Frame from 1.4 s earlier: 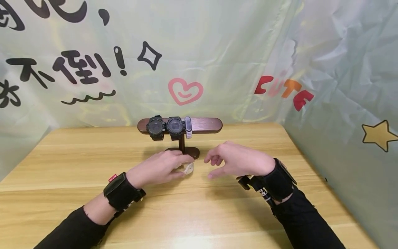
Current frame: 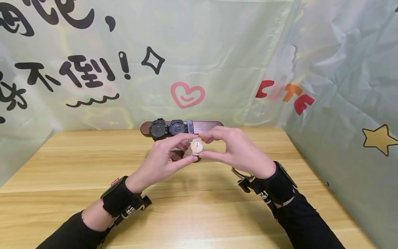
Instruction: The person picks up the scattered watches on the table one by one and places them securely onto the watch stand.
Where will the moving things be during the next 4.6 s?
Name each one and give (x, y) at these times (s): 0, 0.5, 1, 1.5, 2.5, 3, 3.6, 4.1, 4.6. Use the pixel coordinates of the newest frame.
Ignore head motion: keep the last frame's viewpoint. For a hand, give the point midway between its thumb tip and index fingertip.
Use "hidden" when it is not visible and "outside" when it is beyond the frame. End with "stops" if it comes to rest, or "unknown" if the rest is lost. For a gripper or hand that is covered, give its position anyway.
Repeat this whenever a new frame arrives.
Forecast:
cream-white wristwatch: (197, 147) (196, 145) (196, 145) (197, 144) (198, 147) (197, 149) (199, 148) (202, 145) (210, 138)
left hand: (201, 150) (200, 147) (198, 149) (199, 149) (198, 152) (198, 153) (199, 153) (197, 151) (180, 135)
right hand: (202, 148) (200, 148) (200, 146) (200, 146) (200, 150) (199, 152) (202, 150) (207, 146) (215, 139)

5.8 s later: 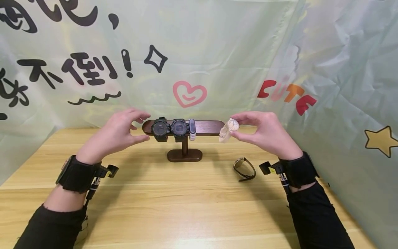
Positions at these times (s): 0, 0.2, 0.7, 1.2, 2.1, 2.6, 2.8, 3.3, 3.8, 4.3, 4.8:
cream-white wristwatch: (231, 128) (232, 127) (237, 124) (231, 125) (219, 127) (219, 127) (219, 127) (217, 127) (213, 128) (209, 127) (206, 128)
right hand: (235, 128) (236, 127) (242, 125) (234, 127) (222, 129) (221, 128) (220, 129) (218, 129) (215, 129) (211, 128) (207, 128)

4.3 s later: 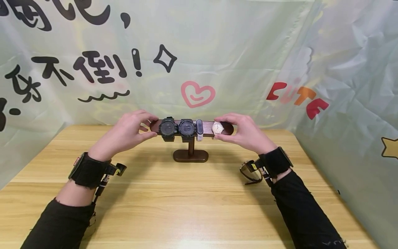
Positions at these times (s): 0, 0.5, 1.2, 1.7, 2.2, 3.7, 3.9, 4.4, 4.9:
cream-white wristwatch: (217, 129) (214, 129) (210, 128) stops
right hand: (219, 130) (215, 129) (211, 129) (210, 130) (209, 130) (223, 131) (224, 131) (230, 131) (240, 139)

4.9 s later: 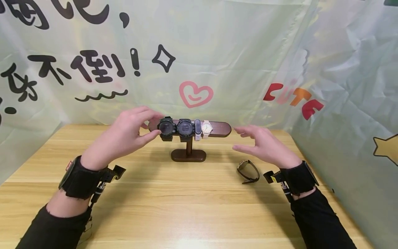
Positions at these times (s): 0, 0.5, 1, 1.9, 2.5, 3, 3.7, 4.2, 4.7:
white-faced watch with dark leather strap: (248, 172) (248, 172) (248, 172) (245, 171) (244, 171) (244, 170) (234, 162) (230, 160) (229, 160)
left hand: (165, 126) (179, 138) (197, 161) (209, 182) (210, 183) (209, 183) (207, 180) (206, 177) (204, 172)
right hand: (237, 138) (241, 153) (244, 163) (247, 174) (248, 174) (247, 174) (237, 165) (232, 162) (232, 162)

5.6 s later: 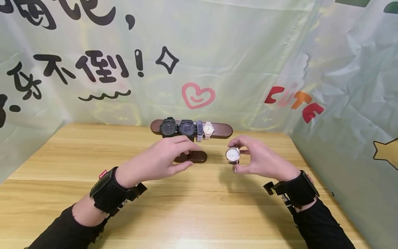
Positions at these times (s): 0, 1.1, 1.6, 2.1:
white-faced watch with dark leather strap: (233, 156) (242, 142) (243, 136) (236, 133)
left hand: (200, 158) (162, 124) (158, 125) (159, 127)
right hand: (236, 158) (245, 143) (246, 138) (239, 134)

